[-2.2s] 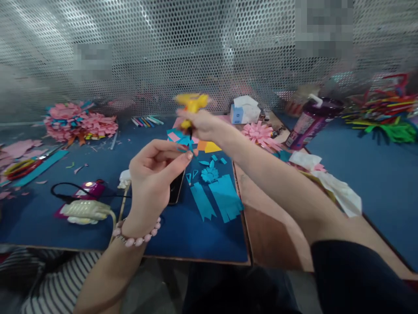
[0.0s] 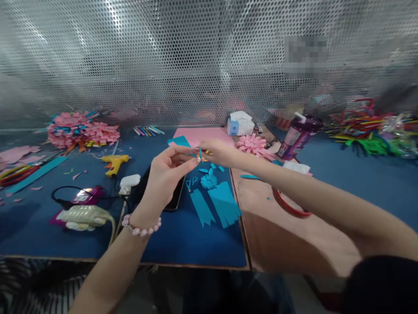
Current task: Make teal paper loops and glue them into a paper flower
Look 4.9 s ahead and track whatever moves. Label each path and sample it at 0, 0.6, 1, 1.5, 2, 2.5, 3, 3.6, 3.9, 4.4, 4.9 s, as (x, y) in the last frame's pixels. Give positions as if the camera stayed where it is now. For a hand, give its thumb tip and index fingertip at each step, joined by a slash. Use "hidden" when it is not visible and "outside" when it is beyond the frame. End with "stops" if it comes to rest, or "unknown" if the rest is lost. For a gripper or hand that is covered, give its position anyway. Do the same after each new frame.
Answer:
narrow teal paper loop strip: (200, 154) (242, 190) (243, 197) (242, 198) stops
left hand: (200, 160)/(196, 153) (241, 191)/(238, 189) (244, 203)/(240, 202) stops
right hand: (205, 155)/(204, 157) (246, 190)/(242, 191) (247, 199)/(247, 199) (249, 199)/(248, 204) (246, 204)/(246, 207) (246, 203)/(248, 207) (247, 204)/(249, 207) (246, 206)/(251, 210) (245, 206)/(250, 210) (245, 205)/(251, 209) (245, 204)/(248, 207)

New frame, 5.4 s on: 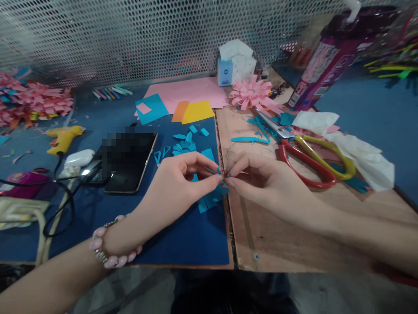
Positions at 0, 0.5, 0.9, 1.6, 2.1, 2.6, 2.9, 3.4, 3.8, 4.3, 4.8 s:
narrow teal paper loop strip: (221, 174) (222, 174) (221, 174) (222, 175) (222, 176) (222, 176) (221, 177) (222, 175) (224, 176) (225, 180) (226, 182)
right hand: (229, 181)/(232, 182) (228, 181)/(232, 182) (227, 181)/(232, 184) (227, 181)/(233, 183) (227, 182)/(233, 185) (226, 182)/(232, 185) (227, 180)/(231, 184) (230, 172)/(228, 174) (229, 171)/(226, 176) (229, 173)/(230, 179) (230, 169)/(227, 179)

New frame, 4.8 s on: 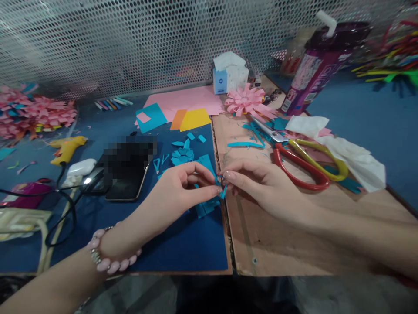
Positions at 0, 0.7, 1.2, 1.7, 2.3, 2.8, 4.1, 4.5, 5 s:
left hand: (223, 189)/(214, 184) (225, 190)/(215, 186) (222, 187)/(213, 182) (220, 185)/(214, 180) (221, 182)/(216, 176) (219, 180)/(220, 171) (226, 190)/(220, 195) (222, 186)/(219, 192) (222, 186)/(218, 187)
right hand: (224, 175)/(222, 184) (222, 179)/(225, 187) (222, 184)/(216, 178) (220, 187)/(214, 178) (231, 200)/(222, 193) (236, 183)/(228, 189) (232, 189)/(225, 189) (228, 189)/(221, 186) (225, 181)/(226, 189)

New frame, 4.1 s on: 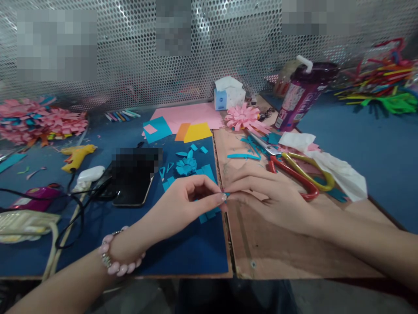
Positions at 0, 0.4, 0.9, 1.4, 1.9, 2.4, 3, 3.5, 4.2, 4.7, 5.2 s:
narrow teal paper loop strip: (225, 195) (223, 193) (222, 193) (223, 189) (221, 188) (225, 195) (223, 196) (225, 197) (224, 194) (225, 197) (223, 191)
left hand: (227, 196)/(221, 200) (223, 192)/(221, 197) (224, 192)/(220, 194) (228, 190)/(232, 198) (227, 191)/(228, 201) (235, 207)/(235, 218) (236, 209)/(234, 220) (236, 210)/(234, 221) (231, 203)/(230, 213) (229, 207)/(230, 217) (231, 199)/(227, 209)
right hand: (232, 195)/(226, 195) (228, 194)/(222, 192) (226, 188)/(226, 195) (237, 193)/(231, 191) (242, 187)/(228, 185) (229, 190)/(218, 189) (229, 192)/(219, 192) (228, 191)/(221, 195) (227, 187)/(219, 190) (224, 191)/(222, 201) (226, 185)/(221, 186)

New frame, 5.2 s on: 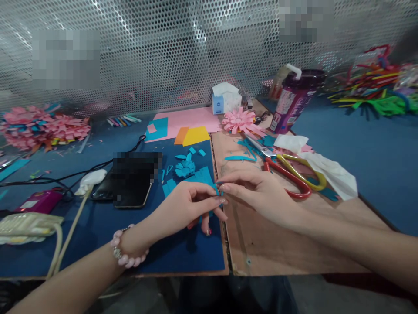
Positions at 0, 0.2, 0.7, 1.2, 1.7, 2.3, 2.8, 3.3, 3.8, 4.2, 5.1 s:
narrow teal paper loop strip: (219, 191) (220, 192) (217, 193) (223, 195) (218, 186) (218, 186) (216, 189) (214, 184) (195, 173) (155, 190) (168, 166)
left hand: (226, 198)/(223, 209) (226, 201)/(224, 210) (226, 201)/(221, 202) (220, 192)/(216, 190) (215, 183)/(212, 186) (219, 187)/(216, 184) (215, 186)/(214, 191) (212, 178)/(211, 184) (197, 165)/(191, 175) (153, 180)/(152, 189) (169, 160)/(172, 161)
right hand: (222, 186)/(217, 187) (222, 186)/(219, 189) (222, 184)/(223, 193) (223, 185)/(224, 193) (217, 195)/(215, 195) (215, 197)/(218, 203) (214, 200)/(214, 205) (215, 194)/(217, 202) (218, 192)/(213, 197) (218, 192)/(214, 204) (218, 194)/(213, 204)

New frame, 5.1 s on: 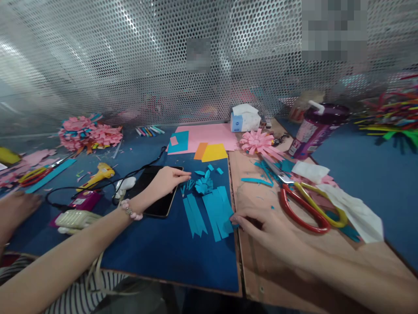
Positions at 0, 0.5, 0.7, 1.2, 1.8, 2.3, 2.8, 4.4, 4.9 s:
flat teal paper strip: hidden hidden hidden (227, 202) (234, 196) (230, 196) (241, 190) (99, 170) (102, 179)
left hand: (191, 177)/(193, 176) (204, 166)/(208, 162) (196, 165)/(201, 157) (199, 177)/(201, 172) (215, 197)/(227, 177) (228, 206)/(222, 167) (220, 200)/(219, 174) (104, 162)/(95, 158) (105, 164)/(90, 169)
right hand: (236, 217)/(231, 226) (230, 215)/(225, 187) (227, 211)/(223, 182) (229, 219)/(224, 186) (232, 209)/(230, 192) (228, 212)/(227, 193) (237, 192)/(235, 183) (235, 206)/(228, 204) (236, 206)/(228, 205)

